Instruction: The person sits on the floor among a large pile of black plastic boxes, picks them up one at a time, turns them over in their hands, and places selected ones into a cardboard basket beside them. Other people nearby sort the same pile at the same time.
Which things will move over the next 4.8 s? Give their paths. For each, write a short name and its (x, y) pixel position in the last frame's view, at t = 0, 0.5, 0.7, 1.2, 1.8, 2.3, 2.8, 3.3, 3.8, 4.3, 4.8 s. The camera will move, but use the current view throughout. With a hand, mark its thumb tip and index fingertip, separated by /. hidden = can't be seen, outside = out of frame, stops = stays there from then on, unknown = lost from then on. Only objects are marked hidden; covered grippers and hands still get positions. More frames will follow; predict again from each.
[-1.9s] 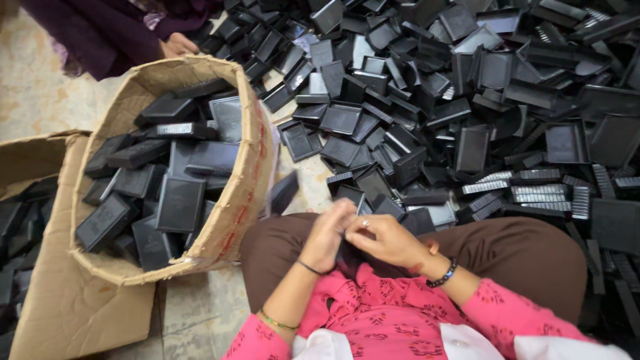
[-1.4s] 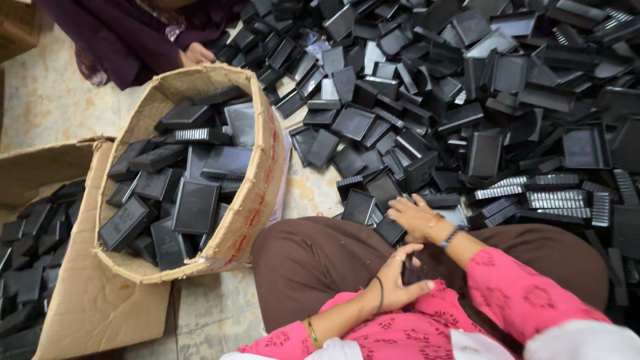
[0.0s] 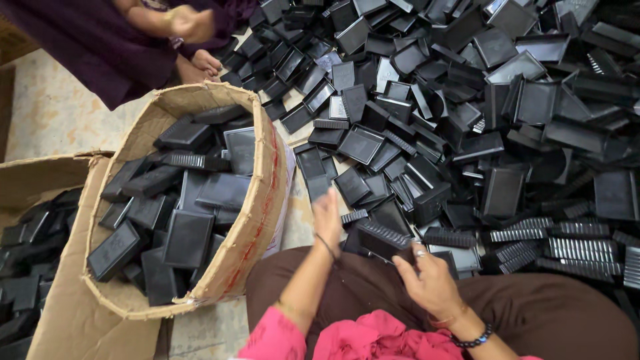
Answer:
black plastic box: (385, 241) (407, 210) (361, 228) (127, 150) stops
black plastic box: hidden hidden hidden hidden (379, 218) (398, 224) (391, 236) (368, 253) (173, 179) (197, 153) (197, 153)
black plastic box: hidden hidden hidden hidden hidden hidden hidden hidden hidden (365, 228) (378, 234)
left hand: (329, 184)/(326, 199) (342, 172)/(317, 173) (345, 216)/(330, 203) (183, 137)/(92, 123) (370, 189)/(376, 182) (384, 198)/(391, 207) (346, 197)/(384, 197) (368, 237)/(364, 208) (214, 172)/(157, 148) (365, 211)/(357, 198) (379, 207)/(383, 209)
right hand: (398, 261)/(408, 242) (417, 228)/(415, 221) (373, 249)/(377, 227) (369, 217)/(356, 202) (419, 187)/(420, 182) (413, 207)/(407, 195) (393, 251)/(404, 216) (390, 263)/(388, 235) (440, 207)/(430, 189) (381, 247)/(382, 232) (401, 208)/(408, 196)

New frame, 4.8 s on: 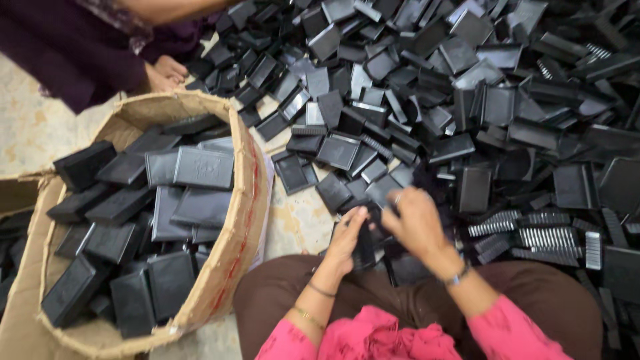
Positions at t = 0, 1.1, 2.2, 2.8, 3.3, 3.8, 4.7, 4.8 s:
black plastic box: (362, 238) (340, 279) (136, 205) stops
black plastic box: hidden hidden (348, 263) (373, 251) (362, 264) (108, 227) (146, 226) (146, 226)
black plastic box: hidden hidden hidden hidden hidden hidden (349, 242) (323, 233)
left hand: (361, 212)/(365, 213) (341, 250)/(333, 220) (344, 234)/(345, 224) (334, 217)/(371, 217) (327, 217)/(353, 232) (166, 209)/(126, 218) (326, 213)/(339, 201) (293, 206)/(317, 200)
right hand: (383, 211)/(389, 198) (355, 266)/(346, 249) (404, 214)/(404, 196) (382, 257)/(387, 223) (365, 299)/(370, 263) (438, 230)/(424, 212) (378, 264)/(378, 249) (397, 263)/(382, 246)

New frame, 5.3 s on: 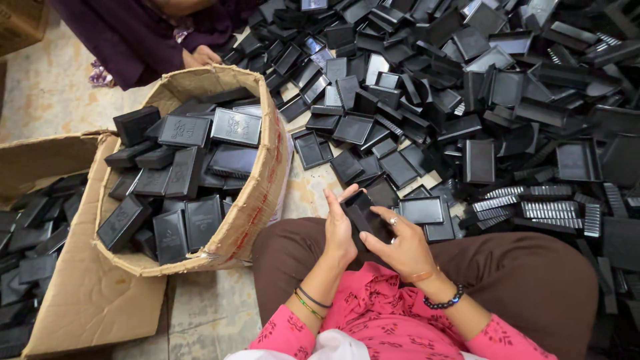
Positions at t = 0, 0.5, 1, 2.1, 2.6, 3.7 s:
black plastic box: (366, 220) (361, 221) (160, 154) (143, 130) stops
black plastic box: hidden hidden (412, 212) (383, 209) (361, 221) (162, 156)
left hand: (324, 195)/(356, 187) (355, 207)/(353, 188) (242, 154)/(173, 126) (361, 186)/(380, 195) (323, 184)/(354, 186) (336, 192)/(318, 184)
right hand: (367, 236)/(376, 209) (372, 233)/(369, 212) (425, 226)/(419, 201) (389, 243)/(399, 221) (366, 258)/(371, 218) (354, 215)/(351, 215)

